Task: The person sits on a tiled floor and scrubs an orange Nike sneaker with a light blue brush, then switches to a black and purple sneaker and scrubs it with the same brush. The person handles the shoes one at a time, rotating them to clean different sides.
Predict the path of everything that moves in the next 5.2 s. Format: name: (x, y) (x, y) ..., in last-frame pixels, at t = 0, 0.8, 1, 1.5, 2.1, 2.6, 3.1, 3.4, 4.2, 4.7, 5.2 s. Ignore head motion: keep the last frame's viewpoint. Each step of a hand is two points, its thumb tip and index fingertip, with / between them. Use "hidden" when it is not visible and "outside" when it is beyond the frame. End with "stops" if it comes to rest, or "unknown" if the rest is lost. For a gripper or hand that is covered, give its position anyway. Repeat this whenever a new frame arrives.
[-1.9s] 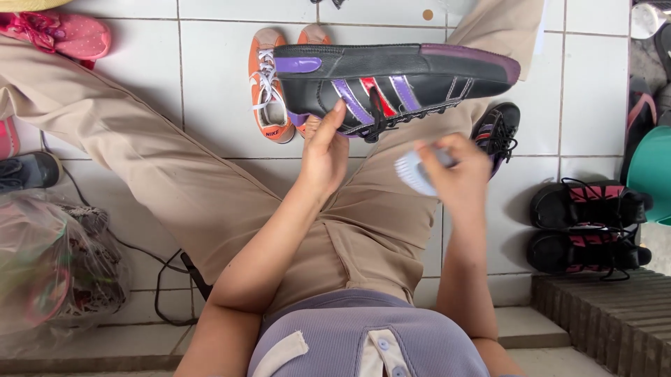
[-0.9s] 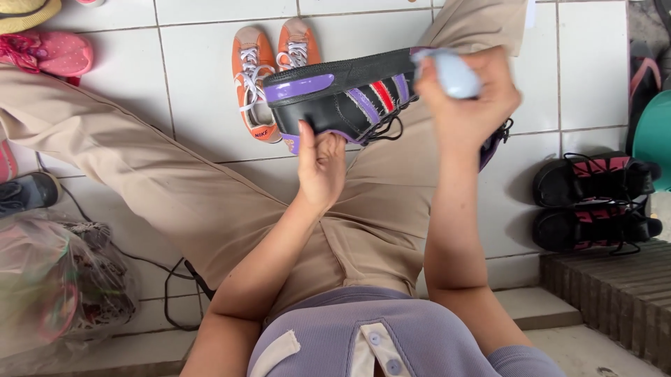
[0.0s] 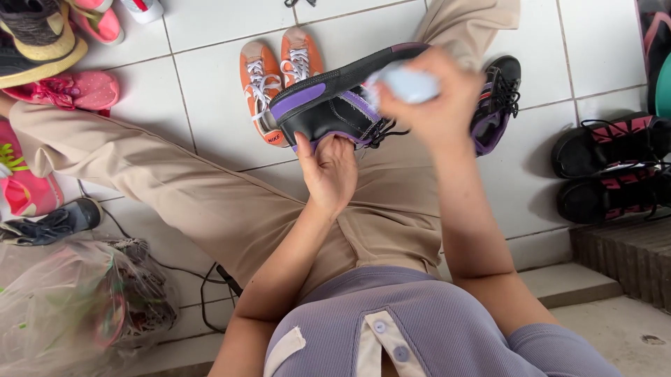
black and purple sneaker: (344, 101) (325, 114) (321, 113) (322, 115) (355, 110) (353, 111) (349, 117) (375, 113) (346, 125) (380, 121) (349, 133)
light blue scrub brush: (404, 86) (410, 73) (354, 109) (368, 102) (338, 141) (355, 123) (449, 69) (353, 142) (418, 96) (363, 148) (378, 89)
left hand: (298, 134)/(340, 112) (322, 160)/(325, 115) (361, 163)/(353, 150) (360, 162)/(350, 152) (358, 173)/(358, 156) (370, 178)/(363, 183) (366, 194)/(365, 141) (369, 190)/(374, 172) (361, 199)/(356, 142) (376, 191)/(382, 166) (384, 193)/(381, 167)
right hand: (378, 84)/(410, 71) (392, 60)/(418, 67) (332, 110)/(358, 103) (349, 125)/(368, 71) (328, 163)/(325, 133) (331, 143)/(353, 101) (426, 69)/(466, 36) (330, 157)/(333, 129) (396, 109)/(423, 66) (343, 156)/(345, 139) (352, 108)/(375, 53)

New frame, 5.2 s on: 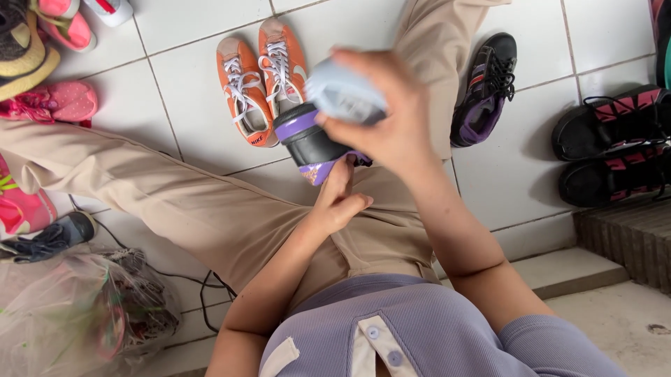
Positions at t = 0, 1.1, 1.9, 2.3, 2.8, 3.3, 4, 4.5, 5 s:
black and purple sneaker: (327, 136) (343, 97) (364, 115) (375, 121) (400, 114) (398, 134) (407, 144) (400, 136) (404, 131)
light blue scrub brush: (345, 93) (383, 51) (426, 92) (438, 111) (382, 159) (467, 108) (473, 103) (471, 134) (404, 171)
left hand: (369, 197)/(364, 170) (344, 165)/(334, 111) (316, 122)/(354, 106) (323, 126)/(354, 125) (340, 129)/(383, 126) (356, 148)/(401, 131) (412, 205)/(427, 168) (410, 197)/(415, 157) (423, 217)/(434, 205)
right hand: (321, 116)/(336, 55) (360, 64)/(376, 10) (404, 100)/(434, 53) (417, 126)/(444, 90) (356, 174)/(364, 141) (444, 109)/(490, 78) (455, 100)/(500, 68) (457, 134)/(492, 111) (374, 194)/(401, 161)

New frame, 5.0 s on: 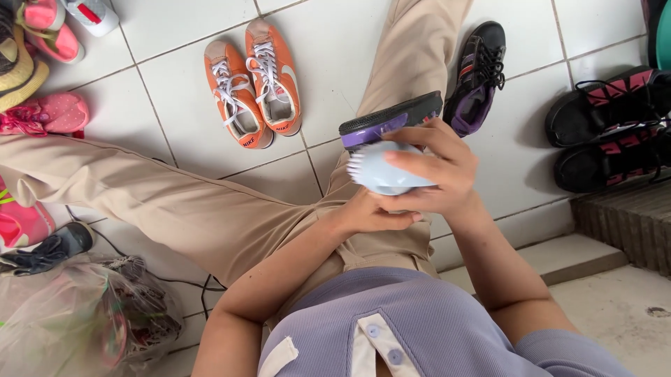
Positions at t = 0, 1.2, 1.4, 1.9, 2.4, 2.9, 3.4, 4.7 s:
black and purple sneaker: (390, 128) (398, 138) (390, 136) (386, 131) (388, 128) (383, 142) (380, 127) (388, 131)
light blue scrub brush: (388, 169) (467, 102) (405, 143) (460, 108) (417, 161) (424, 101) (458, 114) (406, 148)
left hand: (414, 213)/(424, 201) (431, 216)/(428, 152) (425, 211)/(430, 184) (419, 202)/(407, 142) (409, 207)/(416, 184) (425, 209)/(411, 153) (410, 196)/(390, 137) (426, 212)/(430, 166)
right hand: (360, 193)/(384, 159) (450, 99)/(482, 69) (384, 155)/(410, 116) (446, 106)/(472, 81) (394, 186)/(420, 149) (404, 116)/(429, 59) (445, 114)/(467, 86) (384, 155)/(404, 126)

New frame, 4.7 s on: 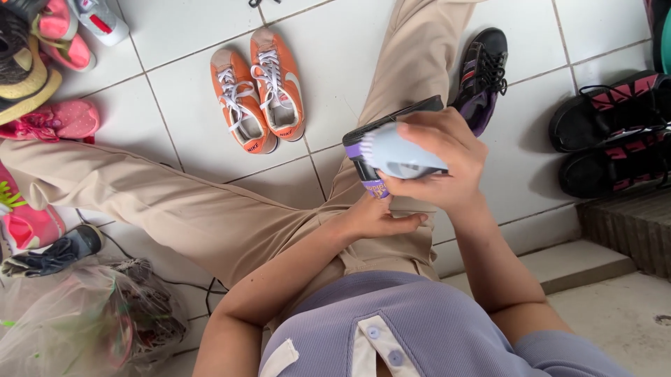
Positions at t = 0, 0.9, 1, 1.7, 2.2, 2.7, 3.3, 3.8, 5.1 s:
light blue scrub brush: (404, 151) (392, 167) (419, 155) (371, 172) (465, 106) (432, 149) (404, 171) (457, 103) (456, 103)
left hand: (425, 214)/(429, 169) (424, 210)/(429, 175) (425, 208)/(423, 159) (421, 203)/(419, 153) (423, 206)/(423, 153) (423, 205)/(428, 158) (411, 210)/(421, 203) (417, 203)/(410, 153) (418, 206)/(407, 156)
right hand: (383, 157)/(401, 129) (366, 186)/(388, 149) (402, 164)/(427, 130) (353, 187)/(363, 153) (448, 108)/(473, 76) (411, 163)/(433, 129) (384, 186)/(393, 164) (437, 109)/(465, 75) (443, 96)/(472, 69)

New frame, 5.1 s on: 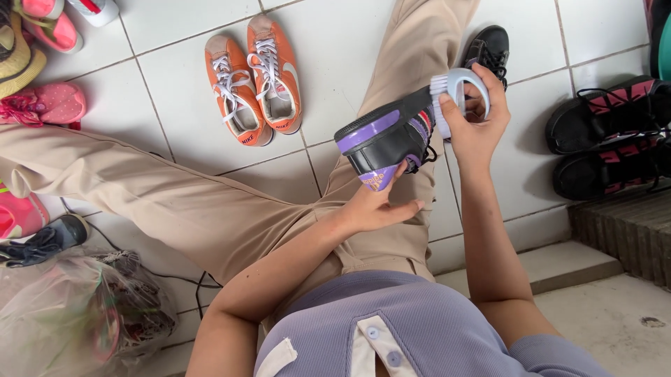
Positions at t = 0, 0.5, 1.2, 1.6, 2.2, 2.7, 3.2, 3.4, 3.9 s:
light blue scrub brush: (459, 102) (460, 104) (457, 97) (437, 132) (431, 139) (447, 98) (454, 109) (459, 96) (389, 168)
left hand: (417, 205)/(408, 154) (413, 204)/(404, 148) (410, 203)/(399, 151) (406, 198)/(395, 145) (409, 200)/(400, 144) (421, 213)/(420, 156) (409, 207)/(404, 153) (412, 208)/(408, 156) (414, 204)/(428, 191)
right hand: (446, 93)/(477, 68) (455, 94)/(478, 74) (449, 83)/(475, 63) (423, 136)/(450, 107) (411, 154)/(444, 113) (438, 93)/(465, 65) (443, 109)/(465, 80) (457, 83)/(469, 65) (366, 199)/(380, 165)

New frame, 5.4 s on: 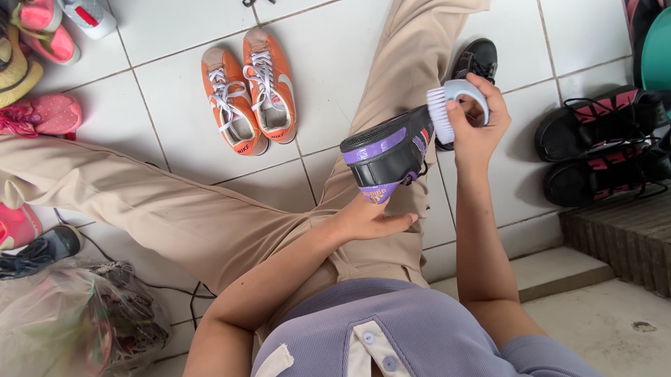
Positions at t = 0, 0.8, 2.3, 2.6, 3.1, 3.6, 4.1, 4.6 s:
black and purple sneaker: (387, 153) (375, 141) (384, 158) (383, 142) (358, 129) (360, 136) (376, 147) (380, 144)
light blue scrub brush: (457, 109) (454, 115) (422, 124) (396, 180) (417, 120) (430, 105) (458, 110) (396, 179)
left hand: (415, 216)/(418, 164) (401, 203)/(394, 157) (414, 212)/(417, 162) (402, 209)/(401, 163) (376, 174)/(366, 133) (389, 179)/(384, 165) (406, 210)/(392, 148) (416, 215)/(408, 185)
right hand: (451, 99)/(470, 80) (447, 108)/(463, 90) (400, 136)/(430, 98) (377, 207)/(392, 172) (394, 125)/(423, 99) (410, 105)/(434, 77) (448, 104)/(469, 81) (375, 208)/(394, 172)

